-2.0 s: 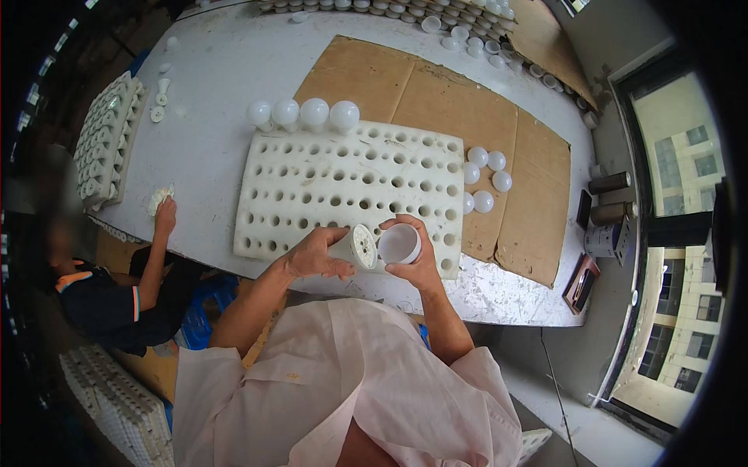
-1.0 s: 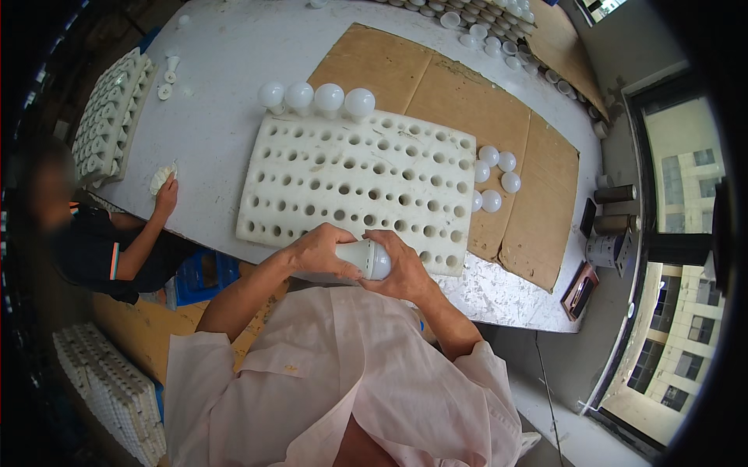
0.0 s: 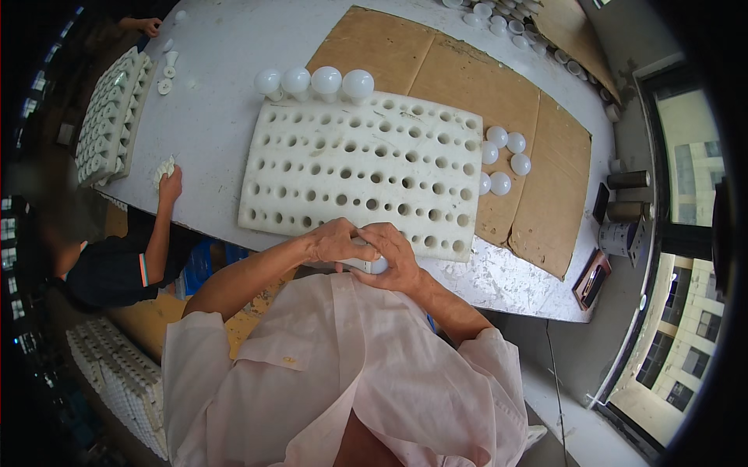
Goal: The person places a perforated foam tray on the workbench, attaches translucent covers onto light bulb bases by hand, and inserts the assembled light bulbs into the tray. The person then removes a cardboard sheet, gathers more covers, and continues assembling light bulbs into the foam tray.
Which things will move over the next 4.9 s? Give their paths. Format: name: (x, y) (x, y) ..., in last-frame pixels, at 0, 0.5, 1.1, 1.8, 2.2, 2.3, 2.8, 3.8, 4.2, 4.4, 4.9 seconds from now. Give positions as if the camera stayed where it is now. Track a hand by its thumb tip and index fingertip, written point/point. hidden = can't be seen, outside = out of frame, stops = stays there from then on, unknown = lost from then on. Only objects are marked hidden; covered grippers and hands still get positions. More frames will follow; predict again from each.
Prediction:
white light bulb base: (354, 256) (358, 257) (399, 141) (388, 108) stops
translucent bulb cover: (376, 260) (379, 257) (419, 132) (390, 92) stops
white light bulb base: (165, 86) (165, 86) (165, 86) (165, 86) (165, 86) (165, 86) (165, 86) (165, 86) (174, 88) (186, 100) (208, 131)
translucent bulb cover: (500, 183) (500, 183) (500, 183) (500, 183) (500, 183) (502, 189) (497, 194) (420, 205) (404, 202) (408, 201) (363, 154)
left hand: (374, 257)/(364, 257) (374, 246)/(362, 257) (314, 211)/(313, 210) (257, 193)/(248, 193) (255, 192)/(253, 194) (253, 192)/(251, 194) (264, 191)/(259, 195) (171, 102)/(166, 92) (170, 94)/(171, 86) (177, 109)/(181, 96) (222, 146)/(223, 133)
right hand: (358, 268)/(359, 231) (358, 263)/(360, 236) (399, 143)/(428, 115) (489, 169)/(505, 156) (477, 191)/(486, 186) (479, 194)/(491, 189) (492, 204)/(505, 187) (434, 213)/(459, 205) (413, 214)/(443, 206) (416, 211)/(445, 204) (377, 184)/(405, 162)

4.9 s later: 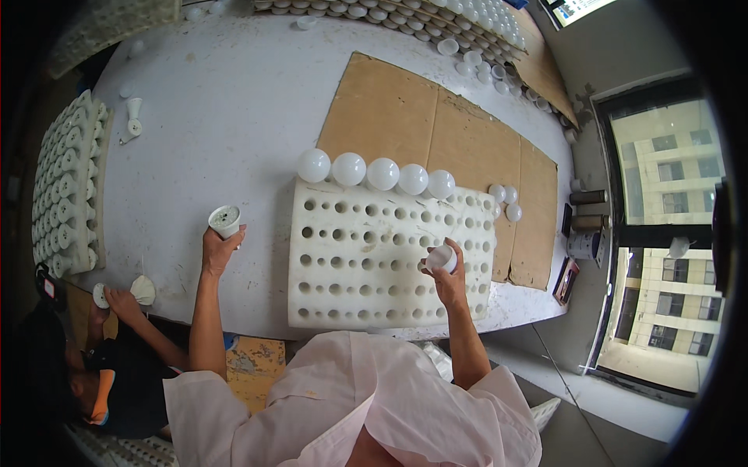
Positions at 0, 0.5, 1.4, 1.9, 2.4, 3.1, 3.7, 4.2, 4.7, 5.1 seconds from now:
white light bulb base: (224, 222) (434, 311) (443, 329) (425, 336) (435, 342) (440, 295) (466, 207) stops
translucent bulb cover: (441, 259) (473, 304) (476, 325) (451, 339) (467, 351) (464, 290) (472, 195) stops
white light bulb base: (102, 295) (102, 295) (102, 295) (102, 295) (102, 295) (102, 295) (102, 295) (243, 197) (290, 274) (429, 301)
translucent bulb cover: (496, 246) (496, 246) (496, 246) (496, 246) (496, 246) (496, 246) (496, 246) (493, 248) (511, 253) (477, 298)
left hand: (242, 237)/(235, 217) (431, 329)/(429, 309) (442, 342)/(430, 326) (424, 351)/(412, 336) (438, 351)/(423, 338) (409, 305)/(399, 308) (270, 219)/(252, 205) (262, 213)/(247, 203) (335, 299)/(328, 276) (442, 331)/(437, 311)
right hand: (433, 270)/(446, 243) (458, 310)/(450, 271) (446, 334)/(454, 296) (425, 348)/(427, 311) (432, 346)/(439, 336) (436, 292)/(453, 265) (460, 202)/(478, 181) (488, 258)/(498, 241) (499, 257)/(510, 240) (477, 312)/(473, 278)

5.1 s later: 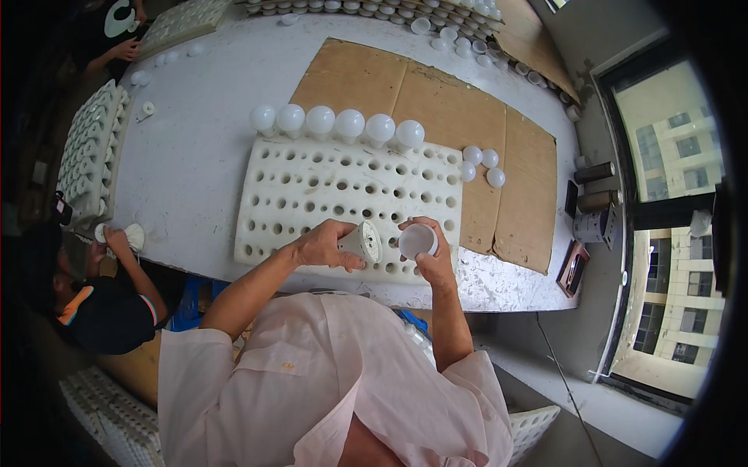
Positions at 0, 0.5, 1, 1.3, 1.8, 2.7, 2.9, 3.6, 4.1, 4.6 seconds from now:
white light bulb base: (361, 242) (308, 258) (312, 263) (315, 263) (320, 269) (414, 196) (438, 157) (432, 154) stops
translucent bulb cover: (417, 242) (367, 254) (353, 262) (350, 264) (344, 276) (428, 197) (451, 154) (436, 139) stops
white light bulb base: (102, 233) (102, 233) (102, 233) (102, 233) (102, 233) (102, 233) (102, 233) (102, 233) (201, 156) (294, 193)
translucent bulb cover: (466, 170) (466, 170) (466, 170) (466, 170) (466, 170) (466, 170) (468, 172) (471, 177) (494, 195) (410, 207)
left hand: (361, 267)/(365, 249) (334, 279)/(339, 258) (330, 285)/(327, 265) (338, 285)/(329, 265) (342, 283)/(329, 268) (323, 245)/(324, 245) (300, 240)/(301, 239) (217, 188)/(202, 176) (213, 169)/(199, 169) (301, 228)/(308, 216)
right hand: (415, 256)/(414, 221) (360, 277)/(359, 232) (340, 291)/(342, 238) (337, 289)/(340, 239) (331, 280)/(328, 254) (408, 204)/(434, 183) (436, 159)/(459, 139) (468, 183)/(471, 167) (488, 197)/(500, 191) (404, 224)/(413, 185)

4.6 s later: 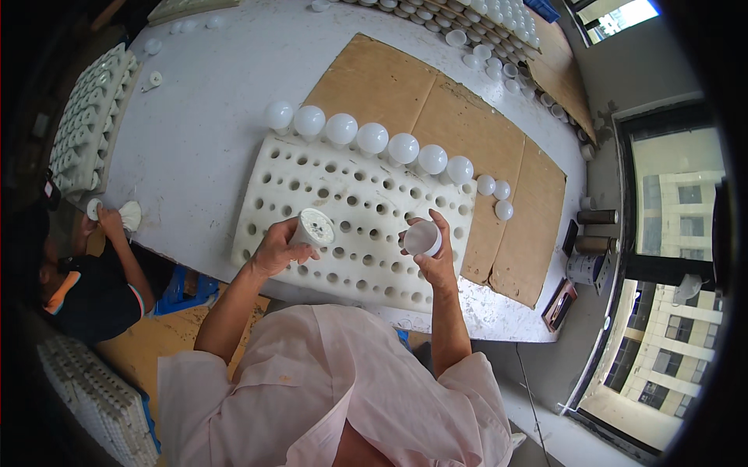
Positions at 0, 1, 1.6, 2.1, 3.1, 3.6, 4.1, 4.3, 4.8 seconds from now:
white light bulb base: (312, 230) (326, 323) (329, 315) (336, 316) (331, 310) (332, 309) (340, 303) (344, 306) (346, 282)
translucent bulb cover: (422, 239) (365, 290) (356, 297) (356, 301) (366, 293) (360, 292) (363, 301) (367, 305) (365, 261)
left hand: (307, 247)/(315, 232) (344, 311)/(340, 290) (355, 305)/(340, 289) (354, 303)/(345, 292) (354, 289)/(341, 298) (357, 299)/(341, 300) (358, 313)/(336, 299) (362, 314)/(334, 308) (352, 246)/(367, 276)
right hand: (414, 257)/(428, 215) (352, 317)/(354, 264) (347, 311)/(343, 274) (341, 308)/(337, 279) (347, 315)/(353, 267) (339, 316)/(342, 272) (343, 307)/(346, 282) (348, 308)/(351, 289) (348, 291)/(375, 235)

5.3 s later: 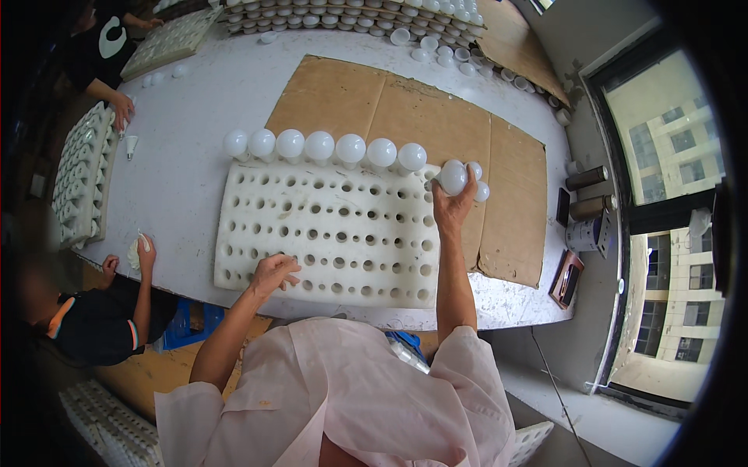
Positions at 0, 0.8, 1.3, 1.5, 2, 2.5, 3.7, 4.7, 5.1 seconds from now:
white perforated foam tray: (328, 233) (328, 233) (325, 234) (328, 230) (327, 228) (329, 237) (302, 251) (314, 237) (320, 234)
creased brown cardboard sheet: (427, 142) (427, 142) (427, 142) (427, 142) (427, 142) (427, 142) (425, 157) (525, 148) (587, 209)
translucent bulb cover: (453, 177) (438, 163) stops
bunch of three translucent bulb covers: (477, 181) (459, 169) (460, 186) (463, 188) (469, 195) (480, 216) (358, 257) stops
left hand: (295, 263)/(297, 265) (246, 274)/(244, 272) (229, 256)/(217, 260) (232, 251)/(228, 259) (232, 248)/(226, 249) (236, 264)/(228, 264) (211, 286)/(204, 288) (223, 280)/(213, 279) (222, 269)/(215, 268)
right hand: (432, 184)/(465, 167) (445, 176)/(465, 161) (443, 195)/(457, 178) (447, 199)/(462, 182) (453, 202)/(469, 189) (467, 221)/(483, 206) (495, 243)/(491, 244) (598, 206)/(596, 204) (644, 278)/(641, 287)

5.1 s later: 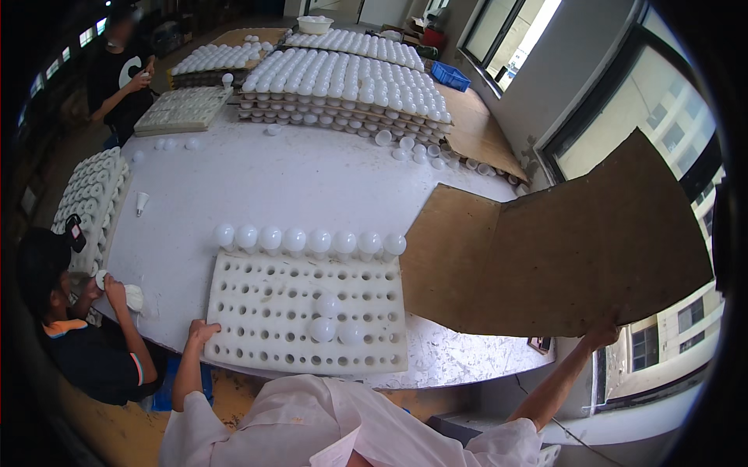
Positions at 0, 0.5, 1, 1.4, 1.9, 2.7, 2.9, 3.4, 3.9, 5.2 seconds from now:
creased brown cardboard sheet: (547, 263) (575, 305) (561, 378) (550, 372) (475, 291) (474, 267) (478, 263) (527, 208) (550, 138) (504, 129)
left hand: (217, 328)/(210, 327) (423, 348)/(421, 360) (460, 342)/(465, 340) (475, 303)/(481, 297) (415, 211)/(419, 204) (430, 198)/(432, 198) (449, 196)/(450, 194) (491, 135)/(493, 126) (510, 81)/(503, 64) (416, 233)/(406, 215)
right hand: (614, 306)/(614, 316) (633, 380)/(618, 394) outside outside (457, 401)/(462, 397) (508, 440)/(493, 423) (485, 409)/(474, 405) (530, 383)/(535, 371) (562, 242)/(562, 241) (503, 160)/(510, 161)

